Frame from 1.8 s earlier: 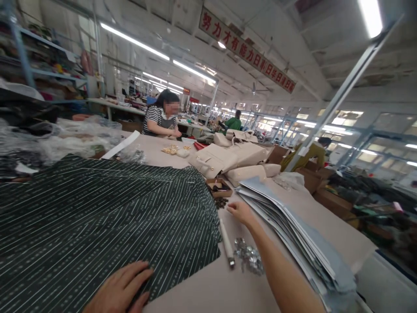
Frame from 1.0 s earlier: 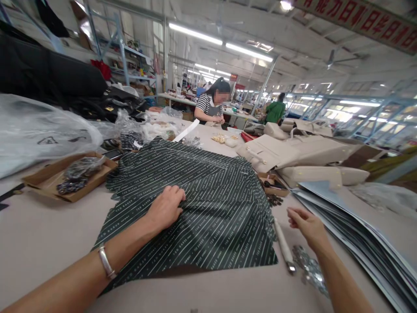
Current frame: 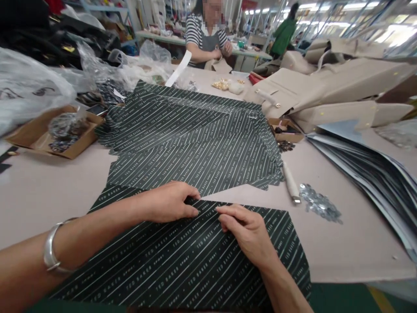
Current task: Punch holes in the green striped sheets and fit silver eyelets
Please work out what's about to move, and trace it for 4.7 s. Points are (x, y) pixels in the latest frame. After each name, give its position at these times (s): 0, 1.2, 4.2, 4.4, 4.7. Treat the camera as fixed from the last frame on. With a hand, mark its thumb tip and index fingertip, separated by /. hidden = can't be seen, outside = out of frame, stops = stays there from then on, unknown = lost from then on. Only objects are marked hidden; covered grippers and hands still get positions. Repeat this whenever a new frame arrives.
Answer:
green striped sheet with white backing strip: (189, 259) (188, 260) (193, 248) (189, 252) (188, 251)
small silver eyelet washer: hidden hidden (305, 201) (314, 197) (219, 208)
left hand: (196, 213)/(196, 211) (198, 220)/(200, 223) (189, 233)/(211, 224) (191, 234)/(210, 224) (194, 239)/(208, 227)
right hand: (220, 216)/(213, 213) (206, 218)/(204, 219) (309, 207)/(307, 205) (308, 199)/(311, 196) (220, 214)/(216, 212)

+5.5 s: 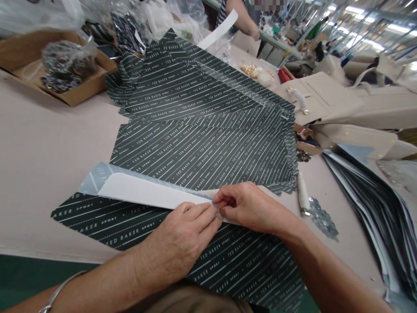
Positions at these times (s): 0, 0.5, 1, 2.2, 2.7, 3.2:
green striped sheet with white backing strip: (199, 243) (211, 244) (207, 247) (195, 230) (187, 249) (190, 240)
white-handled hand tool: (303, 193) (296, 194) (330, 195) (258, 236) (215, 190) (236, 198)
left hand: (210, 233)/(223, 218) (204, 226)/(226, 220) (210, 228)/(225, 220) (213, 228)/(222, 220) (208, 227)/(215, 224) (211, 231)/(213, 226)
right hand: (227, 210)/(214, 211) (289, 177)/(289, 169) (334, 192)/(336, 184) (237, 215)/(223, 225) (191, 171)/(186, 190) (224, 171)/(214, 188)

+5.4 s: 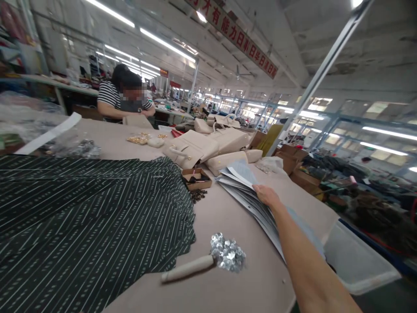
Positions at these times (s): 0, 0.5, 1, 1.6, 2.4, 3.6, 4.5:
green striped sheet with white backing strip: (274, 204) (253, 206) stops
green striped sheet with white backing strip: (85, 252) (85, 252) (50, 311) outside hidden hidden outside
right hand: (254, 186)/(258, 183) (203, 198)/(204, 199) (210, 208)/(213, 211) (181, 283)/(188, 271) unknown

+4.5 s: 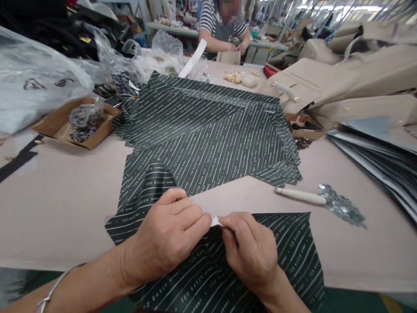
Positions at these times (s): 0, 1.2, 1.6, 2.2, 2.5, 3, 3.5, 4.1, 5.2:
green striped sheet with white backing strip: (215, 256) hidden hidden hidden (189, 251) (184, 248) (184, 249) (196, 252) (184, 248)
white-handled hand tool: (301, 196) (301, 196) (301, 196) (301, 196) (301, 196) (301, 196) (301, 196) (295, 195) (226, 211)
small silver eyelet washer: hidden hidden hidden (333, 207) (227, 219) (211, 220) (213, 221) (214, 221) (207, 221)
right hand: (226, 224)/(220, 224) (348, 218)/(337, 211) (339, 212)/(334, 216) (334, 207)/(329, 223) (235, 219)/(235, 234) (216, 217)/(216, 228) (216, 218)/(221, 230) (285, 188)/(286, 180) (215, 215)/(213, 223)

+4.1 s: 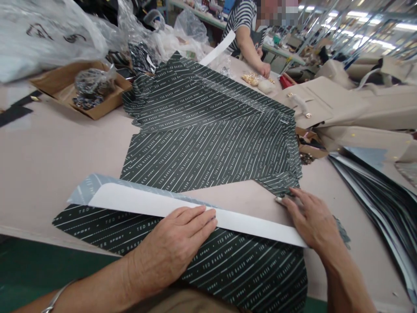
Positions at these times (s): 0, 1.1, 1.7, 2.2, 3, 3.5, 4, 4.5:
green striped sheet with white backing strip: (195, 248) (186, 242) (188, 245) (190, 242) (187, 237) (186, 234) (185, 235) (188, 244)
white-handled hand tool: (293, 207) (226, 211) (227, 207) (246, 220) (250, 218) (253, 222) (237, 215) (193, 201)
left hand: (201, 233)/(219, 222) (199, 233)/(216, 222) (202, 235)/(216, 220) (204, 235)/(216, 223) (204, 236)/(214, 224) (203, 234)/(214, 223) (203, 234)/(213, 224) (201, 235)/(212, 230)
right hand: (287, 199)/(287, 191) (216, 213)/(213, 221) (220, 207)/(218, 212) (284, 190)/(275, 199) (277, 194)/(263, 200) (278, 200)/(260, 205) (226, 191)/(215, 199) (169, 188)/(169, 203)

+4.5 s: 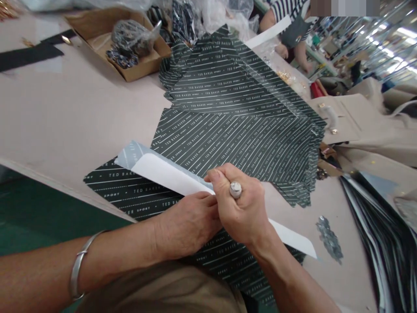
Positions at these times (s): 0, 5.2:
green striped sheet with white backing strip: (205, 228) outside
white-handled hand tool: (231, 191) (285, 206)
left hand: (219, 223)/(229, 221) (246, 173)/(254, 171)
right hand: (214, 173)/(208, 189) (323, 183)/(317, 182)

